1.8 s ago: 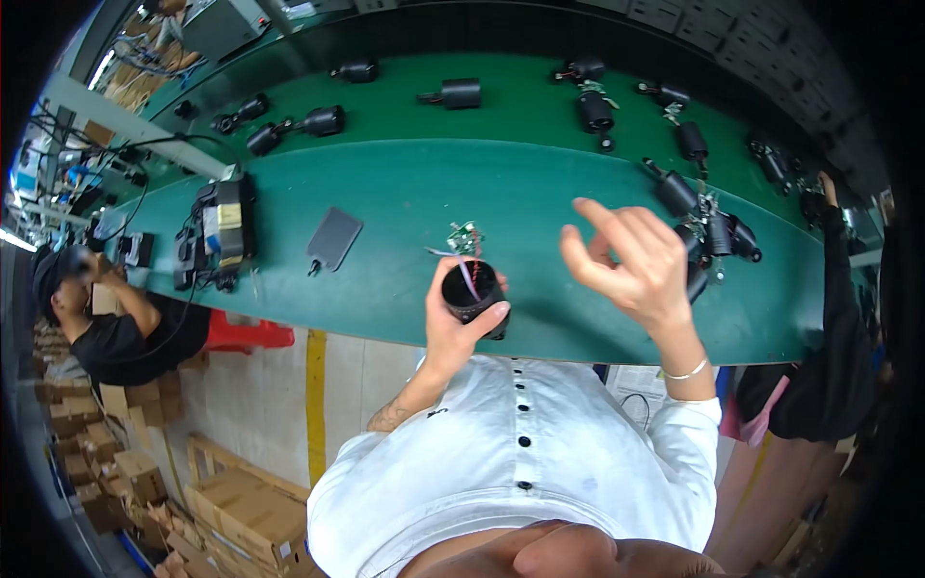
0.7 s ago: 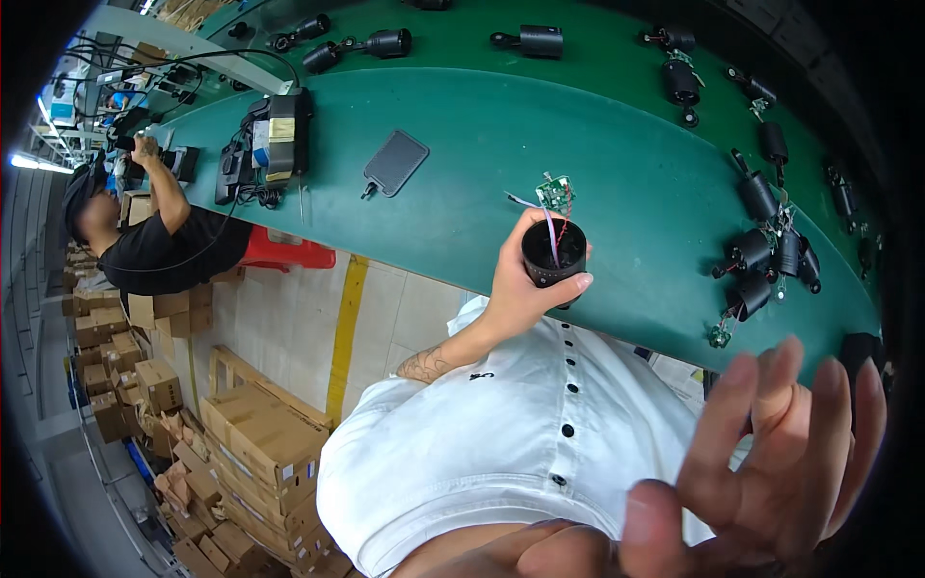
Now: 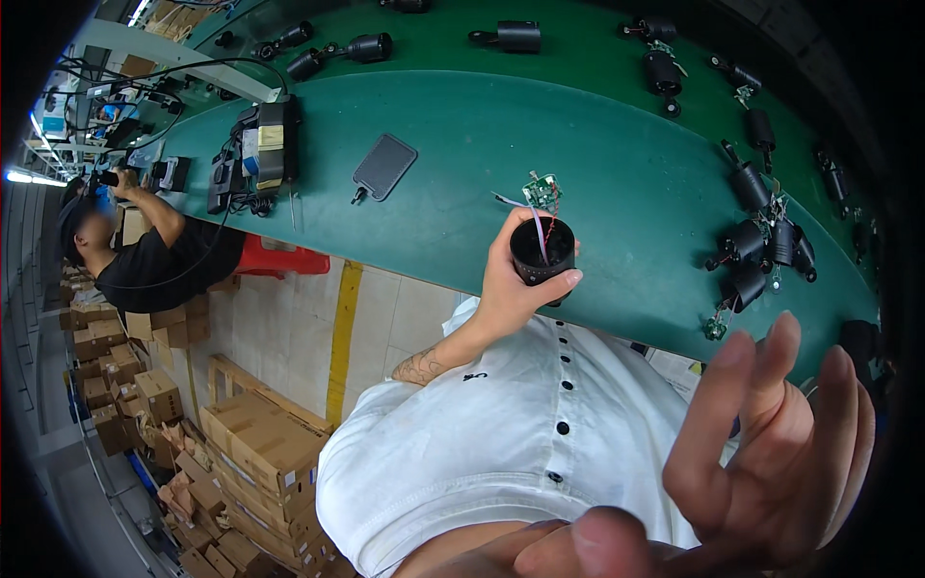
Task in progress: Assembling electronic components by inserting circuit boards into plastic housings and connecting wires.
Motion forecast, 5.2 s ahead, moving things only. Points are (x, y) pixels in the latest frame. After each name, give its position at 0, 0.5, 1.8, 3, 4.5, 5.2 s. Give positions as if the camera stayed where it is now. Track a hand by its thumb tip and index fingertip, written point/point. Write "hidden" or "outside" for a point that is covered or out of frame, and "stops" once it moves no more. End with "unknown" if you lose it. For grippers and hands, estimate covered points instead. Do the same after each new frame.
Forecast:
black cylindrical plastic housing: (543, 251) (546, 251) (564, 310) (588, 319) (585, 284) (581, 285)
green circuit board with wires: (542, 191) (549, 190) (614, 242) (635, 258) (593, 286) (611, 293)
left hand: (574, 276)/(554, 226) (575, 275)/(555, 222) (575, 355)/(596, 281) (594, 341)/(629, 290) (607, 301)/(622, 250) (616, 298)/(619, 249)
right hand: (496, 344)/(509, 178) (517, 272)/(442, 204) (619, 231)/(604, 200) (634, 236)/(657, 257) (607, 308)/(595, 300) (625, 314)/(615, 306)

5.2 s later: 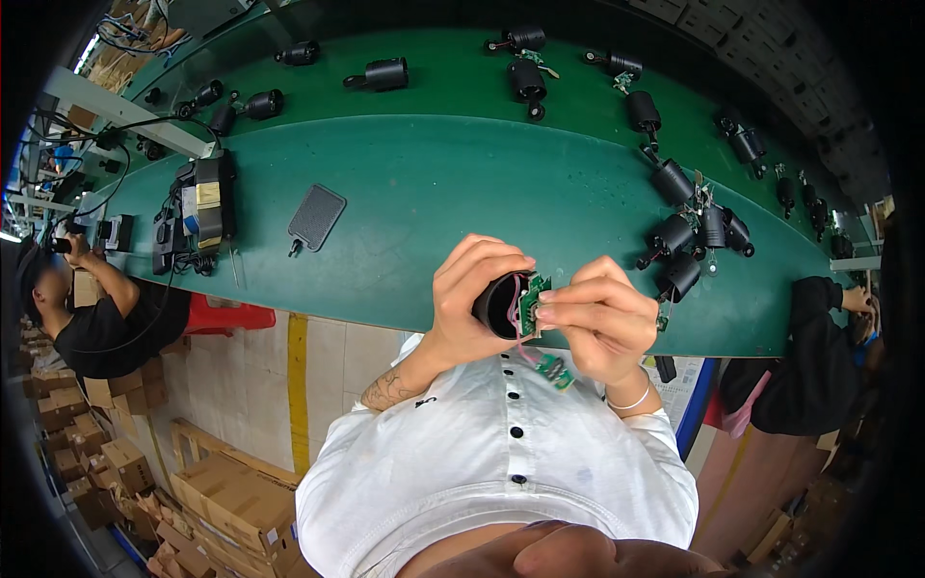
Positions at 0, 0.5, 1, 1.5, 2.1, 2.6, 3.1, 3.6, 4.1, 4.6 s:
black cylindrical plastic housing: (504, 303) (503, 305) (515, 303) (507, 295) (517, 335) (512, 329) (517, 289) (517, 303) stops
green circuit board with wires: (532, 305) (506, 303) (606, 263) (591, 270) (581, 283) (592, 278) (551, 286) (517, 303) stops
left hand: (541, 308)/(533, 264) (537, 304)/(525, 264) (536, 312)/(534, 270) (524, 303)/(527, 260) (527, 375)/(569, 303) (515, 369)/(567, 287) (540, 311)/(533, 240) (546, 308)/(539, 259) (539, 311)/(536, 260) (535, 319)/(534, 256)
right hand: (550, 321)/(537, 315) (524, 324)/(510, 314) (602, 279)/(612, 270) (594, 262)/(603, 269) (572, 260)/(574, 279) (598, 289)/(602, 266) (557, 297)/(564, 300) (530, 316)/(524, 317) (536, 314)/(526, 311) (539, 310)/(528, 308)

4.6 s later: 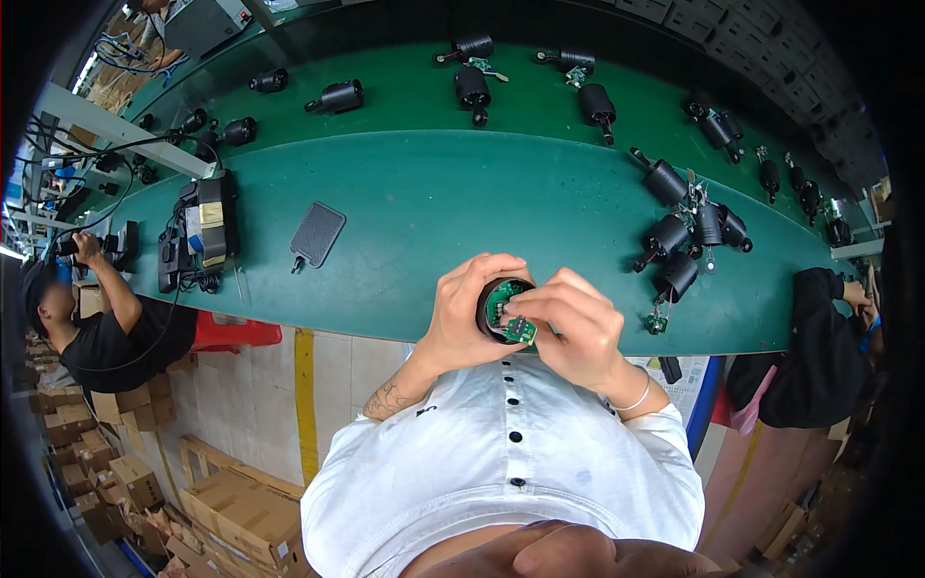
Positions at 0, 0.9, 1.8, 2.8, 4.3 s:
black cylindrical plastic housing: (504, 309) (506, 303) (497, 300) (492, 295) (488, 297)
green circuit board with wires: (504, 306) (503, 303) (500, 302) (493, 298) (487, 297)
left hand: (527, 324)/(521, 262) (528, 314)/(514, 250) (521, 294)/(428, 249) (528, 294)/(439, 216) (516, 283)/(489, 255)
right hand: (529, 314)/(518, 312) (522, 309)/(514, 299) (497, 320)/(488, 278) (509, 323)/(499, 248) (479, 302)/(484, 292)

